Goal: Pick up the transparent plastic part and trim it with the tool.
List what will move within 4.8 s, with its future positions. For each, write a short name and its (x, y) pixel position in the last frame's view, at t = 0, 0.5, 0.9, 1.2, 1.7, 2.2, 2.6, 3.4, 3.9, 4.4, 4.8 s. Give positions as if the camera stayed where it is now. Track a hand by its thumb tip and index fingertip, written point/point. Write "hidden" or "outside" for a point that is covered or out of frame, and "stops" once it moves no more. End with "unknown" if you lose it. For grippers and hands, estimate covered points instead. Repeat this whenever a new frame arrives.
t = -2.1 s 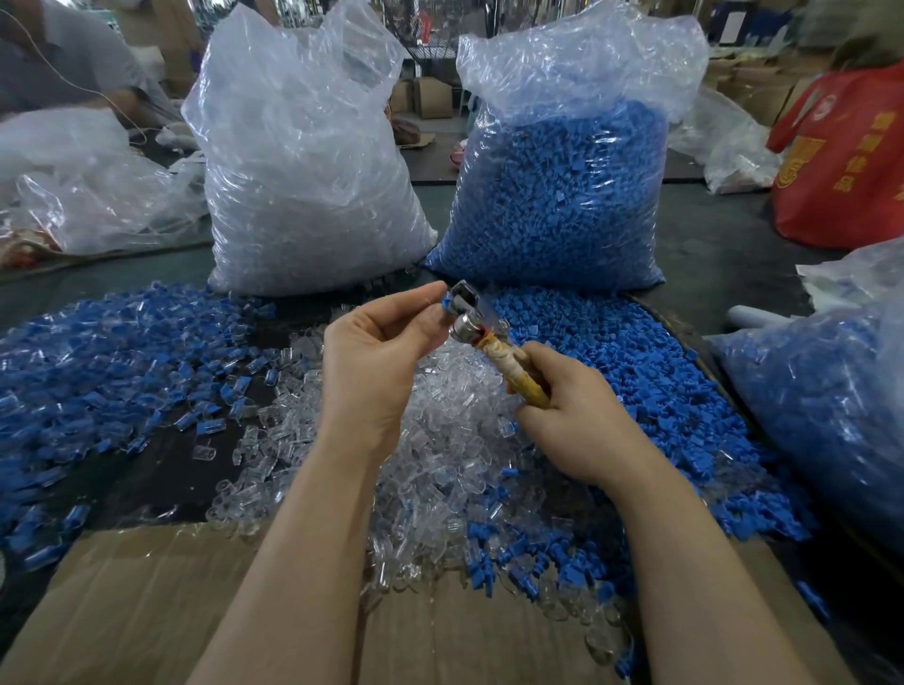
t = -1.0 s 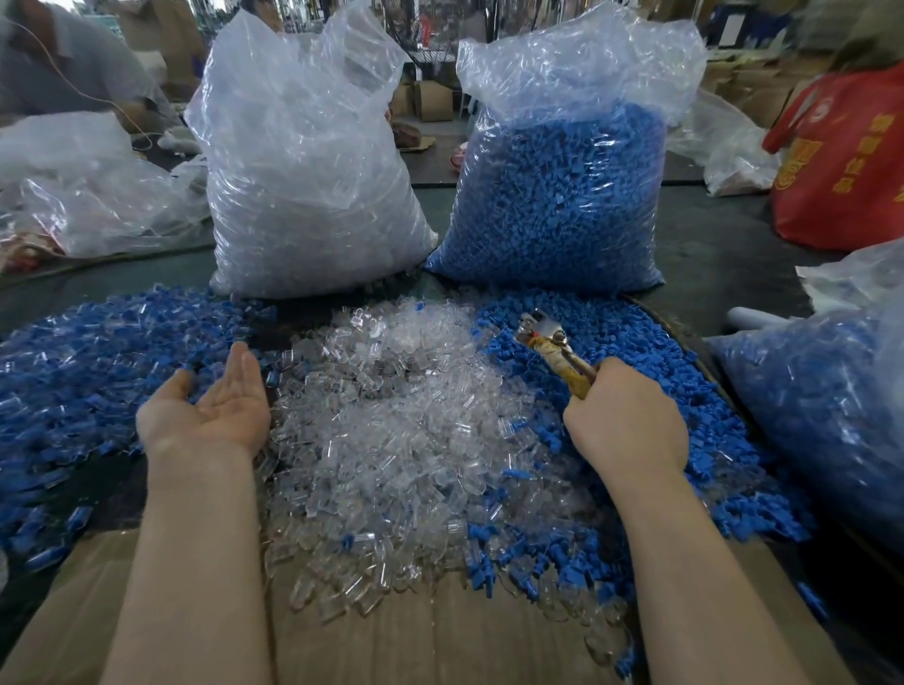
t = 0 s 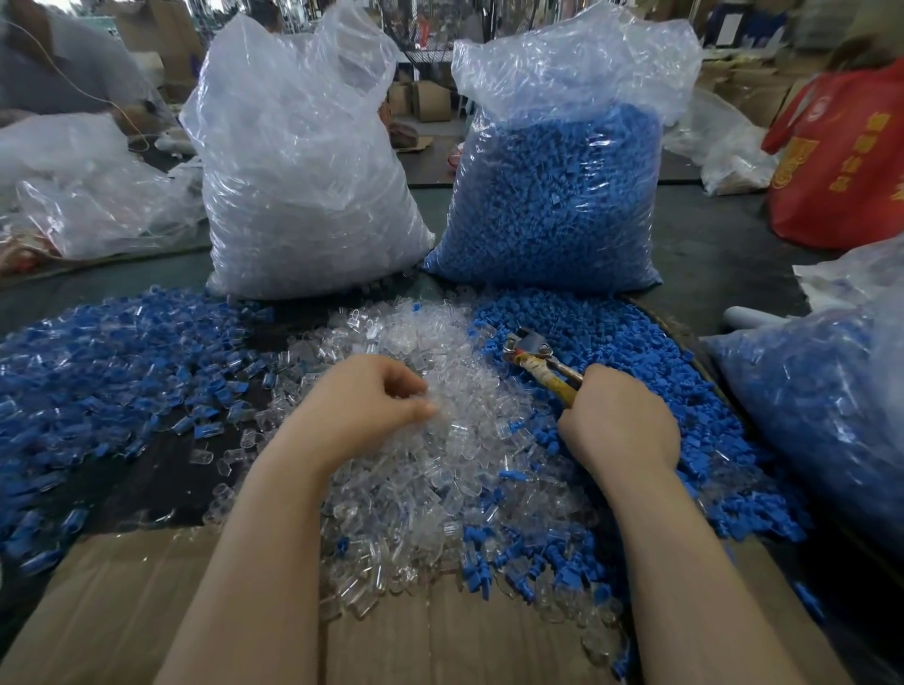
yellow-handled pliers: (545, 370) (552, 349) (553, 332) (550, 325) (544, 316) (545, 300) (543, 294) (558, 284) (547, 287) (550, 286) (535, 292)
small clear and blue plastic part: hidden hidden hidden hidden hidden hidden (467, 335) (488, 332) (495, 335) (493, 325) (491, 323)
left hand: (439, 406)/(431, 389) (433, 370)/(426, 378) (438, 367)/(435, 383) (446, 368)/(444, 377) (451, 377)/(449, 376) (441, 356)/(441, 358) (471, 350)/(456, 346) (497, 353)/(488, 316) (502, 363)/(496, 316) (499, 346)/(495, 314) (495, 343)/(491, 315)
right hand: (576, 403)/(590, 397) (575, 381)/(594, 386) (556, 363)/(579, 377) (553, 358)/(572, 362) (541, 352)/(552, 349) (530, 343)/(538, 354) (519, 341)/(526, 351) (511, 324)/(518, 331) (509, 326)/(514, 332) (512, 325)/(516, 332) (501, 330)/(509, 336)

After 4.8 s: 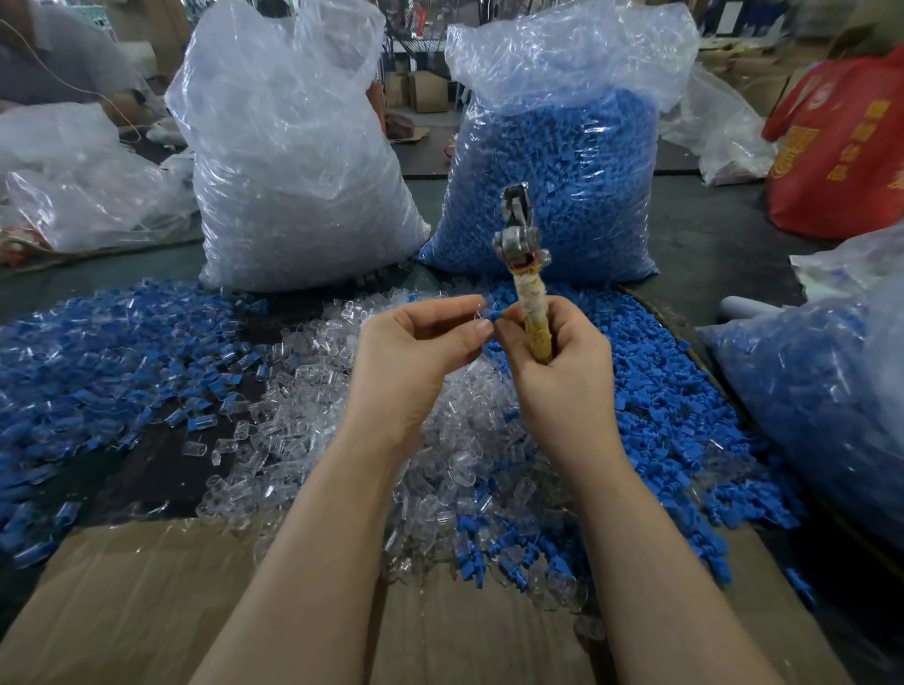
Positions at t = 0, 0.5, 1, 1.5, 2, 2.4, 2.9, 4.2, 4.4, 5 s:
yellow-handled pliers: (528, 280) (513, 283) (519, 288) (506, 294) (516, 284) (517, 285) (495, 324) (490, 341) (509, 326) (549, 351)
small clear and blue plastic part: (484, 311) (479, 314) (461, 301) (455, 303) (483, 317) (486, 318) (438, 294) (443, 302) (375, 296) hidden
left hand: (488, 331)/(484, 303) (484, 330)/(476, 304) (466, 318)/(458, 290) (455, 314)/(453, 289) (483, 325)/(480, 299) (483, 328)/(483, 301) (438, 302)/(427, 283) (441, 314)/(441, 284) (373, 303)/(381, 297) (208, 350)/(229, 344)
right hand: (494, 318)/(502, 324) (488, 323)/(492, 328) (494, 338)/(496, 342) (486, 343)/(496, 355) (493, 321)/(504, 344) (494, 323)/(500, 345) (484, 377)/(496, 369) (511, 398)/(503, 384) (521, 380)/(528, 368) (574, 380)/(590, 375)

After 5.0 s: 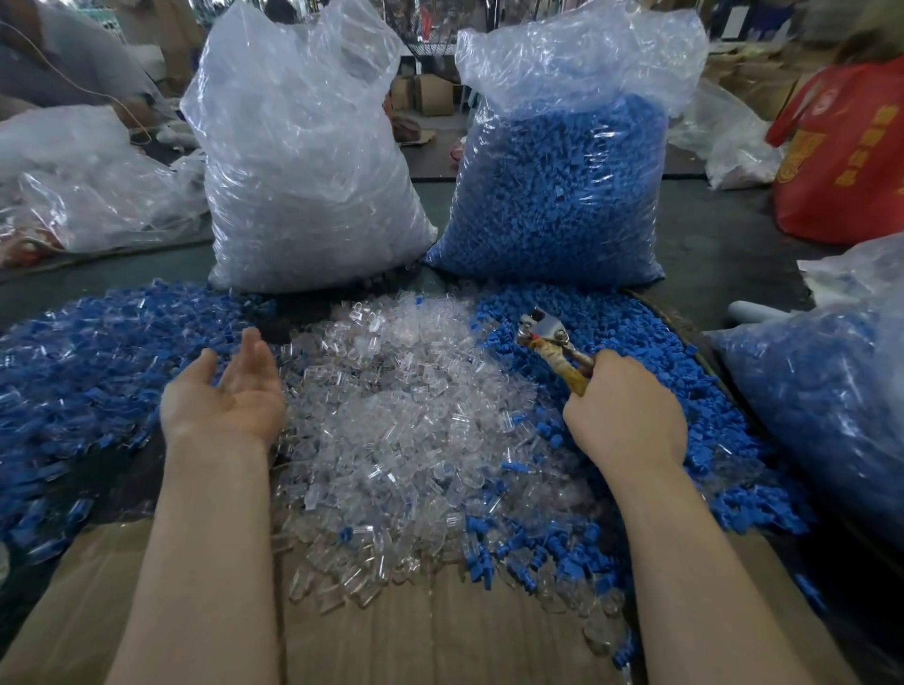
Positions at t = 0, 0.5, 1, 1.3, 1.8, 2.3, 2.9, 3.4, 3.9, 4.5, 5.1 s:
yellow-handled pliers: (557, 354) (548, 365) (548, 365) (549, 343) (513, 310) (528, 297) (556, 288) (554, 290) (544, 292) (538, 293) (535, 294)
small clear and blue plastic part: hidden hidden hidden hidden (504, 334) (499, 334) (485, 322) (473, 320) (484, 325) (489, 330) (481, 313)
left hand: (219, 350)/(240, 345) (458, 393)/(444, 357) (446, 375)/(451, 367) (449, 344)/(454, 338) (505, 341)/(512, 328) (491, 341)/(504, 324) (489, 333)/(488, 314) (475, 334)/(472, 303) (488, 342)/(488, 309) (495, 342)/(497, 312) (484, 326)/(482, 305)
right hand: (581, 384)/(598, 379) (580, 394)/(589, 388) (576, 395)/(587, 388) (569, 374)/(582, 375) (499, 354)/(514, 361) (495, 342)/(496, 332) (508, 326)/(520, 330) (500, 330)/(511, 334) (501, 333)/(510, 343) (505, 334)/(505, 343) (507, 335)/(502, 338)

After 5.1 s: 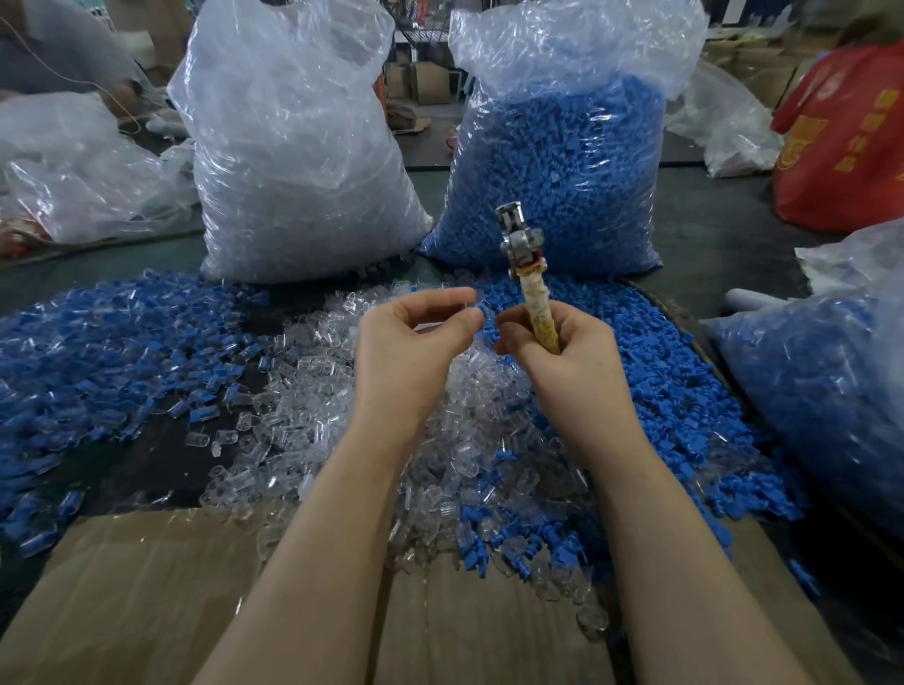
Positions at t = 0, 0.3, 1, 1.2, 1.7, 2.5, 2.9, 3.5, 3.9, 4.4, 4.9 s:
yellow-handled pliers: (531, 281) (523, 291) (490, 325) (489, 326) (496, 332) (490, 330) (490, 331) (491, 334) (492, 332) (487, 333) (531, 337)
small clear and blue plastic part: (476, 301) (455, 290) (435, 279) (439, 281) (448, 290) (444, 291) (445, 292) (446, 295) (448, 295) (441, 295) (221, 335)
left hand: (479, 314)/(477, 293) (456, 298)/(450, 281) (439, 294)/(424, 264) (440, 296)/(423, 263) (445, 301)/(434, 266) (443, 300)/(442, 273) (444, 299)/(443, 275) (447, 303)/(446, 278) (447, 303)/(446, 279) (439, 308)/(438, 286) (210, 329)/(222, 324)
right hand: (503, 324)/(497, 326) (498, 345)/(494, 339) (477, 371)/(486, 362) (478, 377)/(487, 365) (508, 387)/(504, 382) (492, 391)/(505, 374) (496, 387)/(499, 370) (504, 389)/(506, 377) (509, 389)/(509, 375) (501, 386)/(509, 372) (553, 356)/(559, 343)

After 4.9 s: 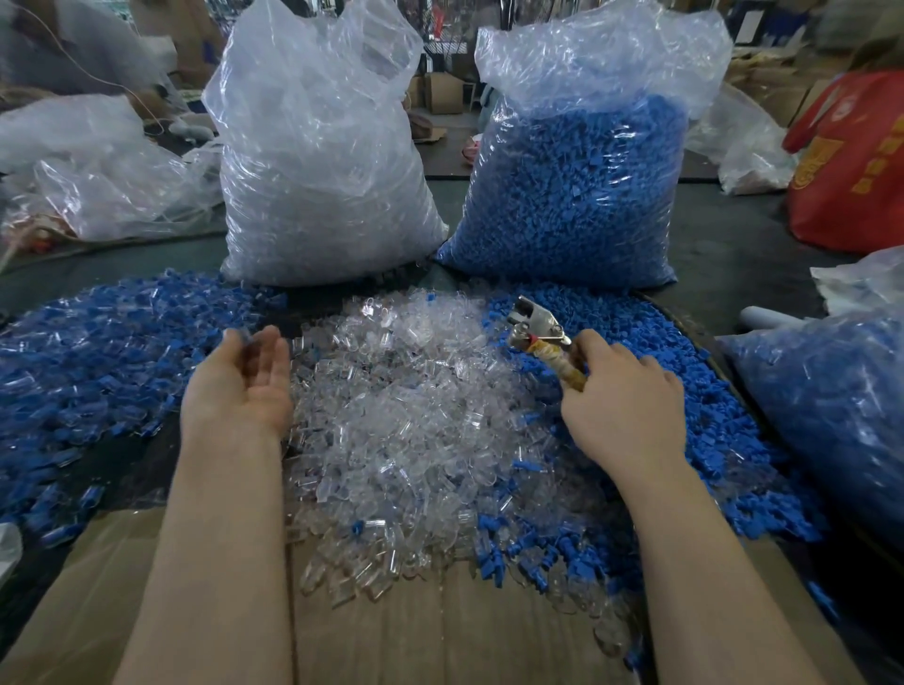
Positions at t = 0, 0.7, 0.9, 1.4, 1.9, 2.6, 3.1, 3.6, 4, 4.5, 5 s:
yellow-handled pliers: (548, 347) (562, 363) (561, 366) (565, 348) (567, 323) (561, 303) (566, 297) (559, 297) (557, 297) (548, 301) (548, 300)
small clear and blue plastic part: hidden hidden hidden hidden hidden (485, 328) (481, 329) (482, 319) (488, 334) (500, 339) (502, 332)
left hand: (234, 330)/(245, 325) (384, 335)/(383, 321) (454, 390)/(450, 368) (446, 386)/(449, 377) (464, 330)/(456, 329) (482, 343)/(482, 316) (496, 346)/(488, 323) (481, 314)/(481, 314) (491, 348)/(491, 323) (510, 349)/(494, 335) (501, 339)/(495, 341)
right hand: (570, 368)/(576, 355) (590, 395)/(605, 391) (590, 397)/(602, 394) (588, 379)/(599, 377) (564, 349)/(584, 340) (532, 341)/(532, 335) (520, 336)/(535, 329) (510, 338)/(531, 331) stops

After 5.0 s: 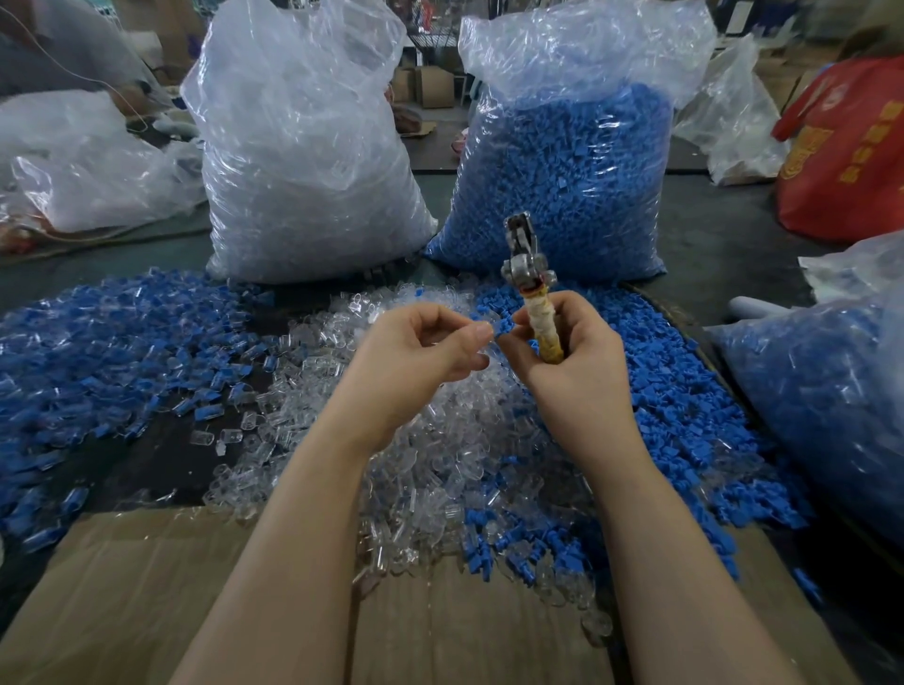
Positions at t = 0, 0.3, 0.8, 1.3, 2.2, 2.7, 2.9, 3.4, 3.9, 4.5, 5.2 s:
yellow-handled pliers: (534, 292) (534, 290) (538, 288) (542, 292) (508, 337) (506, 338) (505, 338) (525, 337) (551, 348) (552, 358) (546, 337)
small clear and blue plastic part: (489, 325) (489, 331) (494, 324) (475, 307) (460, 295) (465, 298) (463, 299) (314, 295) hidden hidden hidden
left hand: (488, 332)/(481, 335) (481, 341)/(487, 318) (489, 338)/(492, 315) (477, 321)/(475, 296) (457, 308)/(452, 268) (460, 305)/(455, 265) (459, 310)/(468, 271) (312, 296)/(323, 299) (202, 352)/(232, 341) (437, 382)/(435, 352) (441, 374)/(437, 362)
right hand: (500, 334)/(519, 326) (498, 333)/(515, 323) (501, 331)/(518, 323) (514, 326)/(520, 330) (491, 376)/(507, 367) (522, 387)/(515, 373) (524, 390)/(513, 375) (529, 364)/(536, 344) (574, 377)/(589, 368) (577, 384)/(590, 379) (565, 361)/(573, 349)

